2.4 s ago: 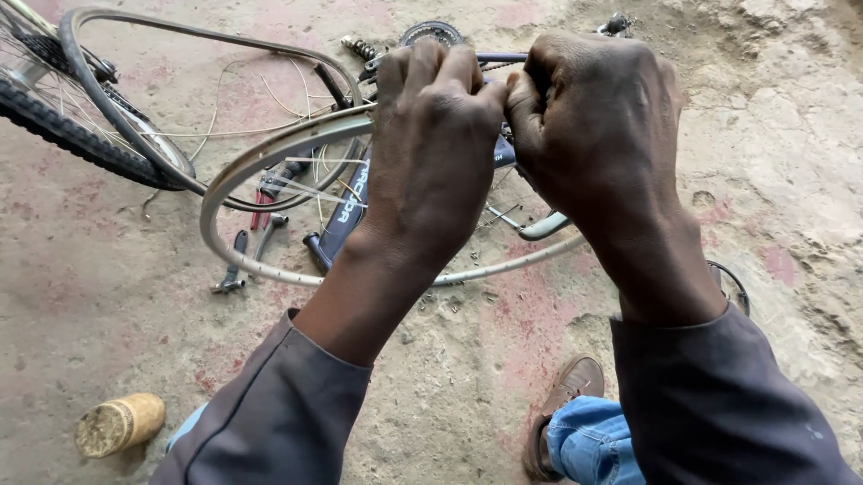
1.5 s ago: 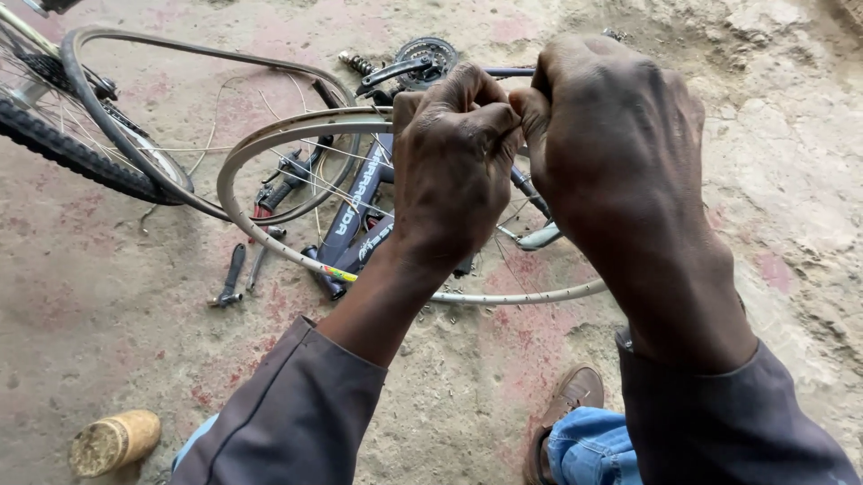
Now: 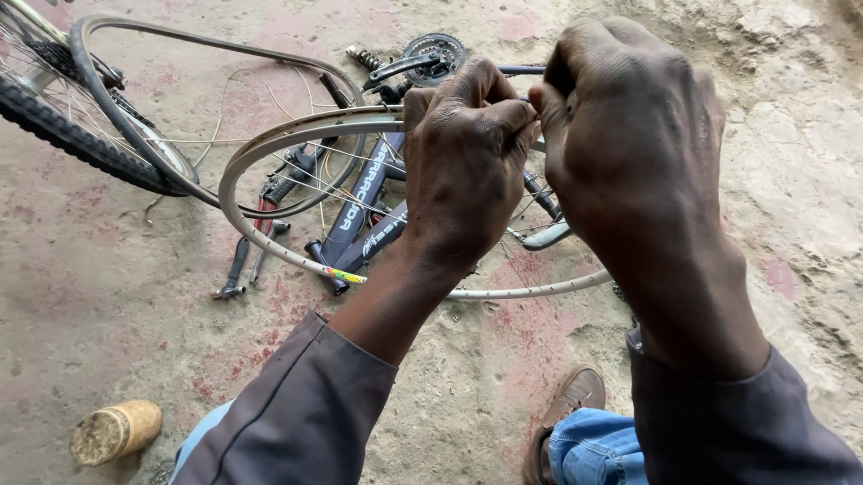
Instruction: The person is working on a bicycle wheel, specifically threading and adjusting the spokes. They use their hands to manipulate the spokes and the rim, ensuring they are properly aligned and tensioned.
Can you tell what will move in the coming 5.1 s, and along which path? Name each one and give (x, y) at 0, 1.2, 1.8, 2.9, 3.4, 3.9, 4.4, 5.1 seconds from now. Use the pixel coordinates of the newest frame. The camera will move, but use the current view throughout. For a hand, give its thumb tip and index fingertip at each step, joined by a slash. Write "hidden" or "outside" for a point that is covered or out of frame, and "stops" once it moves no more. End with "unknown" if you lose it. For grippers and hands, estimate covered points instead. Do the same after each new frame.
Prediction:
right hand: (545, 76)/(559, 96) (530, 101)/(546, 83) (532, 80)/(572, 100) (535, 75)/(578, 101) (536, 80)/(571, 98) (539, 71)/(570, 96) (537, 80)/(562, 96) (544, 87)/(541, 85)

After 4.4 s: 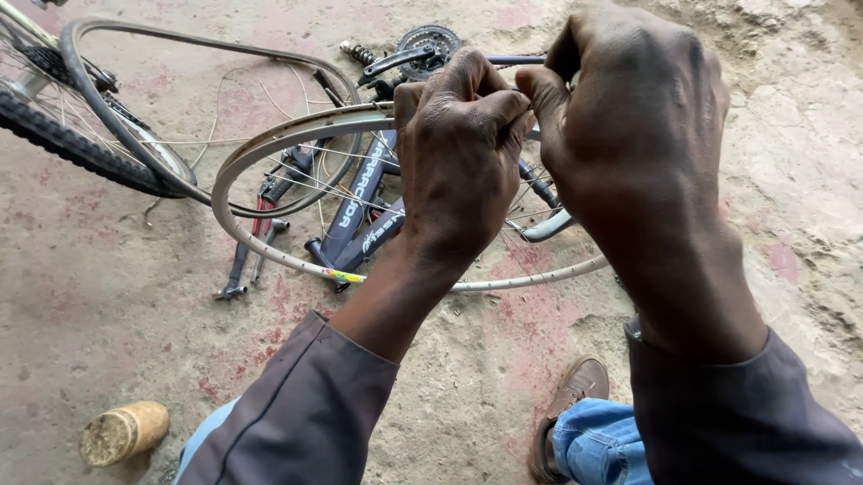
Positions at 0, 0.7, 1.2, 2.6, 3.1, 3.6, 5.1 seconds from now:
left hand: (533, 105)/(529, 123) (530, 102)/(529, 118) (521, 97)/(515, 106) (509, 85)/(510, 90) (514, 89)/(514, 98) (512, 85)/(513, 94) (518, 90)/(519, 99)
right hand: (531, 62)/(557, 78) (538, 69)/(535, 66) (536, 102)/(553, 92) (590, 51)/(605, 79) (597, 66)/(606, 77) (627, 38)/(609, 36) (584, 52)/(639, 78)

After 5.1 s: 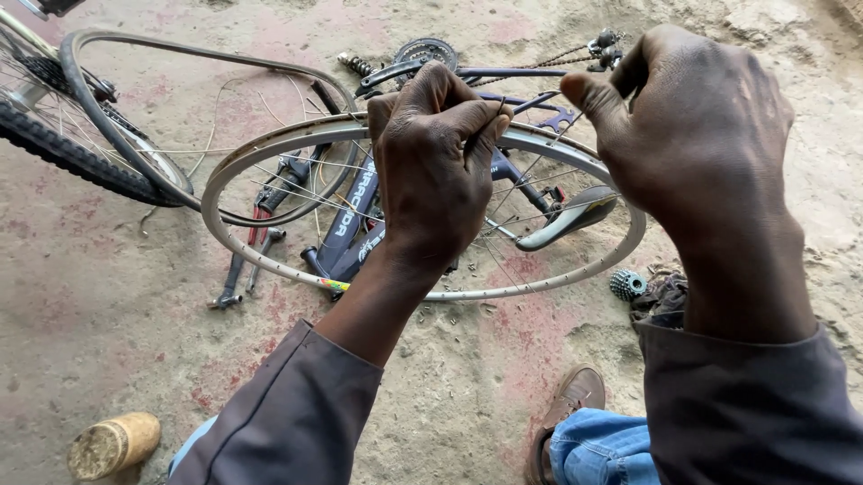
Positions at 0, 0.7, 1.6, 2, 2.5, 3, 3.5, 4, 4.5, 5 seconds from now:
left hand: (509, 109)/(509, 118) (508, 111)/(509, 120) (510, 110)/(510, 119) (500, 104)/(504, 111) (491, 101)/(493, 107) (490, 101)/(491, 111) (500, 100)/(499, 110) (497, 101)/(497, 107) (486, 95)/(487, 97) (478, 96)/(481, 96)
right hand: (573, 72)/(626, 96) (602, 100)/(609, 102) (599, 99)/(604, 97) (591, 111)/(609, 110) (568, 166)/(593, 166) (574, 166)/(590, 159) (564, 94)/(582, 93) (569, 103)/(572, 104) (615, 121)/(633, 135) (617, 110)/(625, 129)

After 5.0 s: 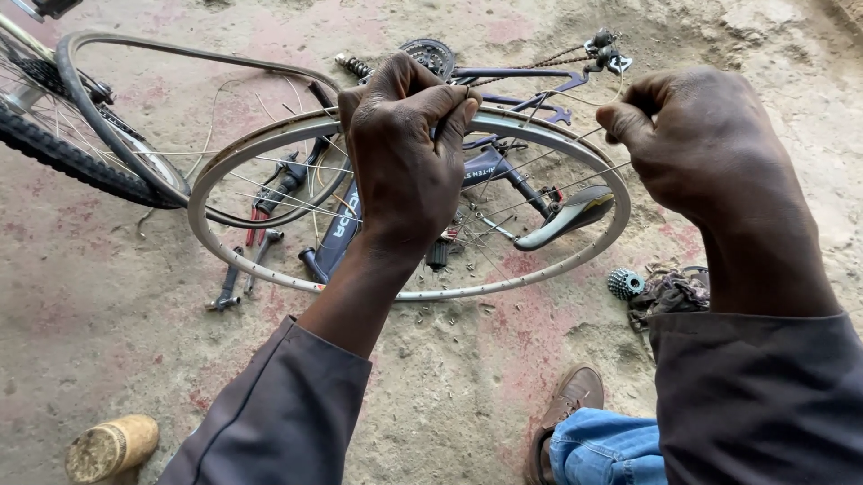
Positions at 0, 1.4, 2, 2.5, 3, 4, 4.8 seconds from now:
right hand: (612, 110)/(621, 129) (614, 110)/(624, 144) (610, 90)/(639, 173) (608, 123)/(620, 142) (611, 112)/(627, 132) (616, 114)/(630, 138) (589, 123)/(639, 143)

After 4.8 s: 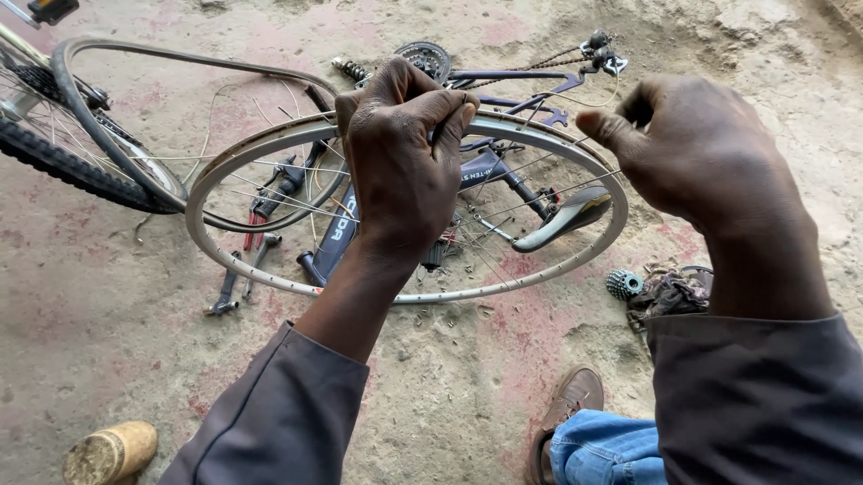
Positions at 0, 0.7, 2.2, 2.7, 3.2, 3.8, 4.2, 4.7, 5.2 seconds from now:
silver bicycle wheel rim with spokes and hub: (407, 205) (406, 205) (392, 204) (390, 205) (389, 205) (400, 206) (398, 207) (405, 207) (409, 205)
left hand: (472, 99)/(474, 103) (474, 101)/(476, 103) (450, 88)/(449, 90) (439, 90)/(442, 94) (443, 88)/(443, 90) (458, 90)/(459, 94) (460, 92)/(459, 94) (463, 100)/(464, 104) (464, 94)/(467, 100)
right hand: (582, 120)/(632, 140) (618, 124)/(624, 134) (563, 217)/(575, 210) (563, 202)/(574, 201) (565, 185)/(576, 183) (592, 141)/(614, 155) (554, 139)/(574, 153) (588, 118)/(588, 127) (574, 130)/(580, 147)

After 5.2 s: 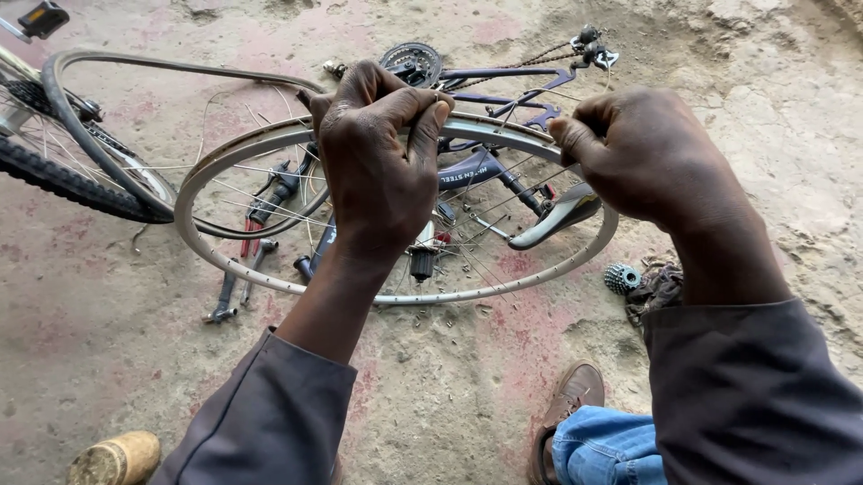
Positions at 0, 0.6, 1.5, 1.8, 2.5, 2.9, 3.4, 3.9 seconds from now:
left hand: (445, 96)/(449, 102) (436, 101)/(438, 99) (466, 113)/(421, 57) (346, 135)/(347, 101) (426, 276)/(401, 230) (427, 253)/(394, 214) (441, 247)/(388, 206) (409, 230)/(396, 221)
right hand: (560, 129)/(567, 145) (546, 137)/(541, 136) (526, 132)/(518, 132) (524, 123)/(528, 159) (482, 129)/(508, 171) (485, 127)/(503, 168) (484, 130)/(500, 166) (484, 138)/(486, 169)

